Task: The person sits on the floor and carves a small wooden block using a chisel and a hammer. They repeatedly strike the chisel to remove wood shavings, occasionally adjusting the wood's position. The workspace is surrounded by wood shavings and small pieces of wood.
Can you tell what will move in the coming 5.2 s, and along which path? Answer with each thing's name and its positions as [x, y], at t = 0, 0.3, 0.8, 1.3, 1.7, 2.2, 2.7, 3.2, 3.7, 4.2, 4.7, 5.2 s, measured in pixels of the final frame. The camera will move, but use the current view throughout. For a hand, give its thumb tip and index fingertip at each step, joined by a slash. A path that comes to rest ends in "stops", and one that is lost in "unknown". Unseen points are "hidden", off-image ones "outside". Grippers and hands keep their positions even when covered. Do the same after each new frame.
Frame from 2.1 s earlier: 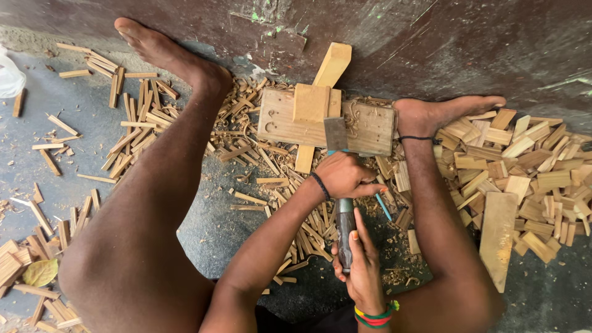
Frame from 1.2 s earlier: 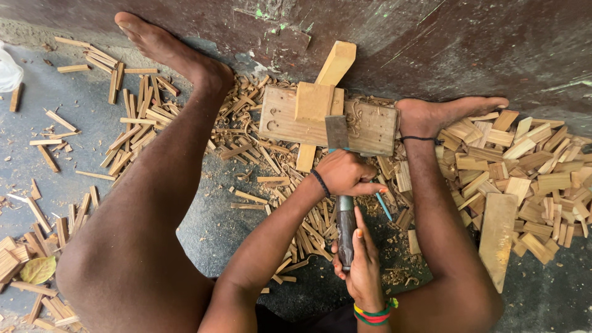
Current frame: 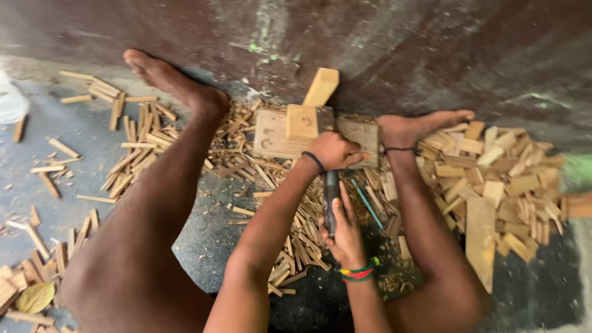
chisel with teal blade and dark handle: [330, 172] [347, 194] [334, 202] [326, 198] [327, 182] [348, 186] [356, 201] [355, 201] [352, 205] [334, 208] [333, 206] [326, 205]
left hand: [367, 160]/[358, 157] [383, 191]/[368, 181] [363, 192]/[347, 193] [356, 184]/[344, 186] [356, 171]/[341, 174] [341, 167]/[338, 162] [316, 144]/[315, 128] [311, 143]/[302, 131] [360, 182]/[354, 152] [367, 199]/[351, 195] [362, 193]/[348, 192] [355, 192]/[340, 194]
right hand: [338, 202]/[338, 185] [358, 229]/[357, 209] [343, 238]/[346, 218] [327, 233]/[337, 211] [326, 217]/[337, 197] [353, 220]/[357, 201] [350, 234]/[362, 218] [349, 234]/[361, 216] [352, 242]/[362, 221] [343, 245]/[348, 224] [341, 245]/[346, 222] [325, 246]/[337, 223]

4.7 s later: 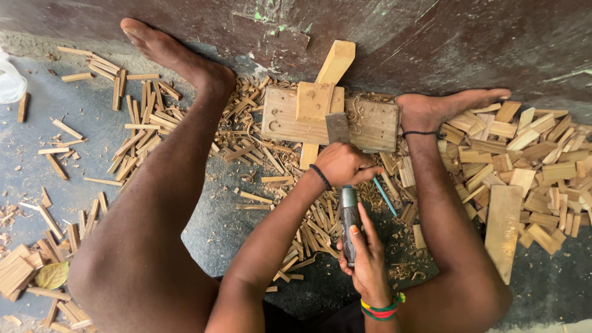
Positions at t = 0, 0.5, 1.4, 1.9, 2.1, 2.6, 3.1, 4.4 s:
chisel with teal blade and dark handle: [346, 187] [337, 185] [338, 160] [363, 166] [367, 180] [387, 184] [385, 182] [352, 181]
thin wooden strip: [330, 99] [330, 99] [330, 99] [330, 99] [330, 99] [340, 122] [340, 115] [329, 97]
left hand: [378, 173]/[362, 172] [370, 172]/[353, 173] [358, 146]/[354, 145] [397, 159]/[382, 153] [399, 174]/[389, 167] [333, 142]/[327, 105] [335, 129]/[329, 108] [384, 184]/[390, 141]
right hand: [352, 228]/[359, 204] [335, 227]/[348, 204] [336, 190]/[346, 171] [368, 203]/[373, 182] [372, 219]/[376, 196] [383, 221]/[392, 201] [382, 219]/[391, 199] [353, 221]/[362, 198]

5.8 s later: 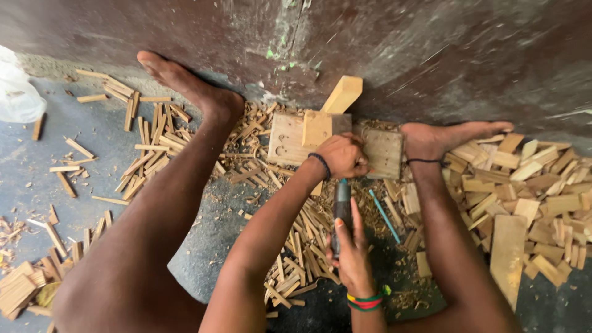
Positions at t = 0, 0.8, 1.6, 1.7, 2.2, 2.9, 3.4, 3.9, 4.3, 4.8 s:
chisel with teal blade and dark handle: [343, 183] [370, 203] [368, 203] [369, 203] [369, 202] [369, 203] [366, 205] [368, 204] stops
left hand: [368, 169]/[357, 165] [329, 150]/[328, 130] [319, 148]/[315, 128] [323, 149]/[316, 129] [335, 131]/[320, 124] [339, 128]/[315, 124] [323, 147]/[312, 138] [326, 140]/[313, 137] [330, 150]/[314, 141] [329, 148]/[315, 139]
right hand: [339, 220]/[352, 198] [363, 239]/[376, 219] [361, 237]/[373, 218] [360, 237]/[373, 218] [360, 238]/[373, 218] [359, 239]/[374, 219] [356, 241]/[372, 221] [361, 241]/[375, 221] [363, 241]/[375, 220] [365, 243]/[378, 222]

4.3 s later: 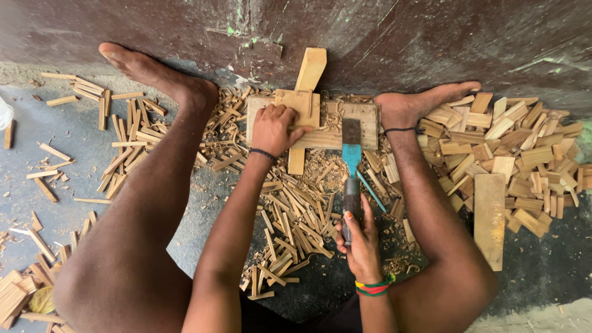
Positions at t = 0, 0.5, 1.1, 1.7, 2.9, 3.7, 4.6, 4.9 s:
chisel with teal blade and dark handle: [352, 179] [354, 179] [334, 190] [332, 187] [369, 174] [362, 178] [333, 186] [330, 185]
left hand: [310, 129]/[293, 121] [309, 127]/[295, 118] [370, 183]/[355, 178] [364, 176]/[346, 172] [320, 138]/[314, 130] [299, 123]/[293, 114] [369, 177]/[363, 162] [362, 174]/[351, 169]
right hand: [348, 214]/[360, 194] [350, 216]/[362, 195] [339, 230]/[346, 205] [339, 227]/[346, 202] [367, 210]/[374, 191] [360, 218]/[370, 196] [341, 228]/[348, 203] [340, 227]/[345, 203]

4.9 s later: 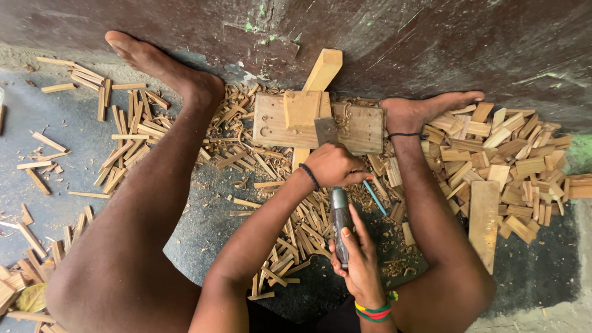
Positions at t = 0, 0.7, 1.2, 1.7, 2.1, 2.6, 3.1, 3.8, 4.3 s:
chisel with teal blade and dark handle: [336, 189] [332, 178] [334, 149] outside outside hidden hidden [478, 215] [469, 209]
small square wooden block: [307, 109] [307, 109] [307, 109] [307, 109] [307, 109] [307, 109] [307, 109] [299, 88] [283, 84]
left hand: [368, 179]/[357, 173] [363, 163]/[349, 162] [366, 135]/[360, 127] [362, 230]/[355, 220] outside outside [70, 306]/[69, 314] [317, 90]/[302, 78] [287, 89]/[289, 84]
right hand: [345, 231]/[350, 207] [330, 221]/[342, 197] [342, 183]/[345, 163] outside/[550, 318] outside outside [451, 248]/[449, 243] [411, 222]/[421, 215] [413, 212]/[418, 206]

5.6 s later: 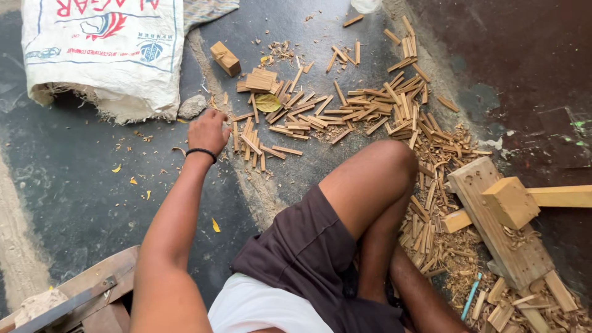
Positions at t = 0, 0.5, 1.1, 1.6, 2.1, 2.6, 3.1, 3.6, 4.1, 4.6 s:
left hand: [230, 130]/[224, 120] [239, 147]/[226, 144] [263, 128]/[253, 113] [452, 171]/[452, 167] [427, 198]/[427, 196] [440, 222]/[440, 225] [434, 223]/[432, 226] [458, 196]/[457, 190] [417, 235]/[420, 239] [430, 230]/[429, 226]
right hand: [391, 205]/[389, 208] [494, 310]/[485, 312] [491, 327]/[489, 328] [476, 305]/[477, 310] [476, 294]/[478, 300] [476, 308]/[478, 312] [483, 309]/[486, 314] [486, 310]/[484, 313] [486, 308]/[485, 311] [486, 314]/[484, 315]

